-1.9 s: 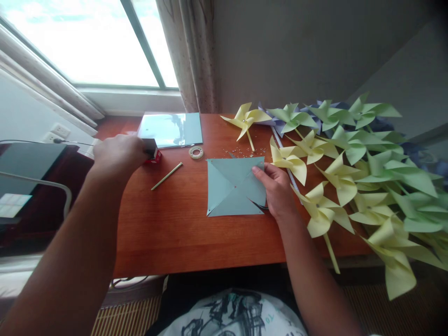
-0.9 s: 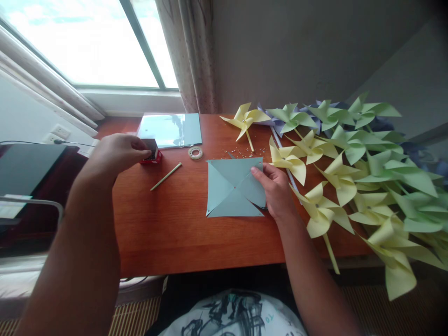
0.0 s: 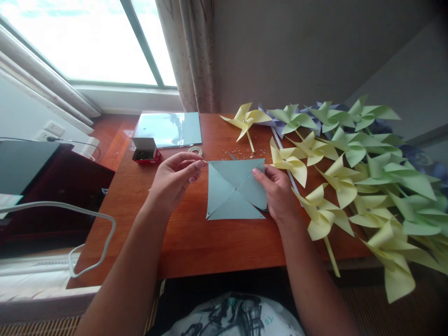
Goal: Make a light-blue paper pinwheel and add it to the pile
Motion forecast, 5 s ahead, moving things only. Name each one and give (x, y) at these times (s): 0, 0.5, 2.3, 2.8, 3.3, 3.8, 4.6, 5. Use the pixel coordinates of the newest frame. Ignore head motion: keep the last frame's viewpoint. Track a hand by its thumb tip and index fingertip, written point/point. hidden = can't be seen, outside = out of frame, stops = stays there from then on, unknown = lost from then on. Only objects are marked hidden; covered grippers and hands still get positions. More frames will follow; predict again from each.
light-blue pinwheel paper: (236, 189) (236, 190) (235, 194) (237, 193) (241, 189) (240, 188) (223, 173) (222, 172)
small metal pin: (205, 162) (202, 163) hidden hidden (241, 188) (240, 187) (224, 173) (222, 172)
right hand: (253, 169)/(253, 174) (252, 170)/(252, 175) (255, 169)/(256, 175) (256, 168)/(257, 175) (261, 166)/(261, 171) (260, 166)/(260, 171) (228, 194)/(219, 191) (206, 213)/(203, 208)

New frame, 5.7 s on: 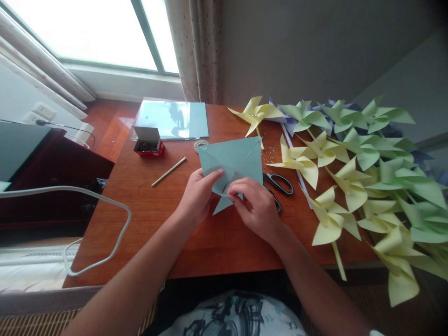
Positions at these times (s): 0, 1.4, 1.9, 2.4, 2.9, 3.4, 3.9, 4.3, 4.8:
left hand: (230, 171)/(224, 176) (255, 200)/(249, 179) (248, 187)/(243, 180) (246, 185)/(239, 180) (247, 187)/(238, 179) (243, 185)/(235, 179) (229, 170)/(222, 165) (233, 175)/(224, 174) (240, 181)/(231, 183)
right hand: (232, 196)/(227, 199) (250, 179)/(246, 178) (249, 180)/(246, 177) (250, 179)/(247, 177) (250, 180)/(246, 181) (249, 181)/(245, 181) (255, 189)/(245, 181) (245, 199)/(244, 199) (244, 185)/(247, 193)

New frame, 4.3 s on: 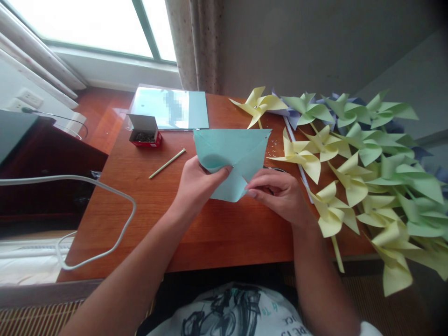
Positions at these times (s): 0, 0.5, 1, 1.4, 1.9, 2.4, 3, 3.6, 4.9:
light-blue pinwheel paper: (232, 165) (238, 169) (241, 169) (240, 169) (240, 170) (242, 169) (237, 170) stops
left hand: (235, 168)/(225, 167) (242, 174)/(233, 176) (248, 177)/(239, 176) (244, 177)/(235, 175) (243, 174)/(235, 168) (244, 175)/(236, 169) (242, 175)/(236, 169) (247, 175)/(239, 167) (246, 177)/(236, 170)
right hand: (247, 192)/(246, 193) (246, 178)/(249, 187) (248, 177)/(252, 184) (248, 177)/(250, 185) (268, 162)/(273, 153) (273, 160)/(283, 151) (256, 177)/(249, 178) (252, 178)/(238, 178) (251, 178)/(241, 176)

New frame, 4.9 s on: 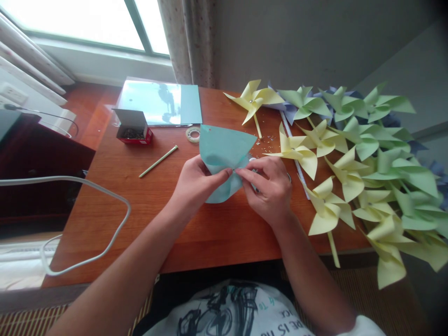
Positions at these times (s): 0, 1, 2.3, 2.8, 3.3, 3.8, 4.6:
light-blue pinwheel paper: (230, 166) (240, 177) (234, 174) stops
left hand: (240, 175)/(230, 167) (234, 181)/(231, 184) (240, 178)/(231, 176) (243, 178)/(233, 175) (242, 179)/(231, 175) (236, 174)/(228, 173) (240, 177)/(235, 174)
right hand: (245, 175)/(235, 174) (260, 166)/(254, 165) (243, 174)/(242, 175) (245, 173)/(242, 175) (245, 174)/(243, 175) (241, 175)/(248, 166) (244, 176)/(245, 170)

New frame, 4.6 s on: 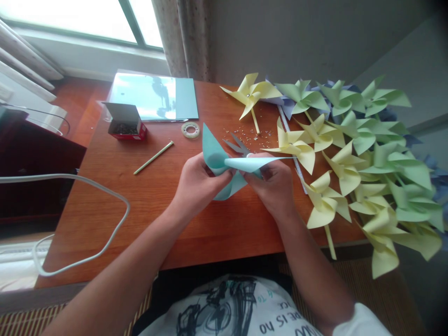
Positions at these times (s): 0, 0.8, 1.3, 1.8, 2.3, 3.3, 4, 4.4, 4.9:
light-blue pinwheel paper: (232, 167) (231, 167) (235, 167) (240, 169) (239, 167) (226, 159) (230, 161) stops
left hand: (237, 172)/(232, 169) (235, 172)/(230, 169) (238, 172)/(232, 165) (242, 173)/(241, 170) (239, 170)/(239, 164) (230, 162)/(223, 164) (240, 167)/(230, 162) (239, 167)/(231, 161) (243, 171)/(234, 161)
right hand: (241, 172)/(243, 165) (241, 172)/(241, 166) (271, 157)/(249, 158) (244, 176)/(248, 166) (245, 174)/(244, 164) (240, 167)/(235, 167) (242, 165)/(237, 165) stops

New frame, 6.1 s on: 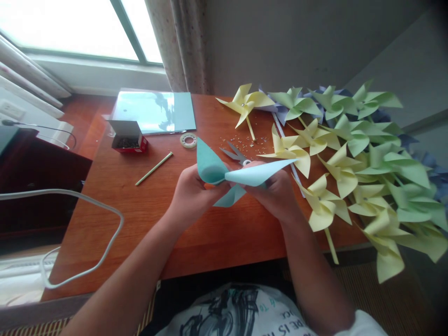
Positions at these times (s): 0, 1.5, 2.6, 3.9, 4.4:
light-blue pinwheel paper: (230, 178) (256, 166) (252, 225) hidden hidden
thin pale yellow-green stick: (154, 169) (155, 166) (233, 160) (227, 171) (229, 174)
left hand: (239, 185)/(232, 179) (167, 157)/(165, 155) (241, 164)/(234, 157) (232, 158)/(231, 157) (234, 158)/(237, 163)
right hand: (239, 183)/(240, 175) (260, 171)/(267, 163) (272, 227)/(255, 220) unknown

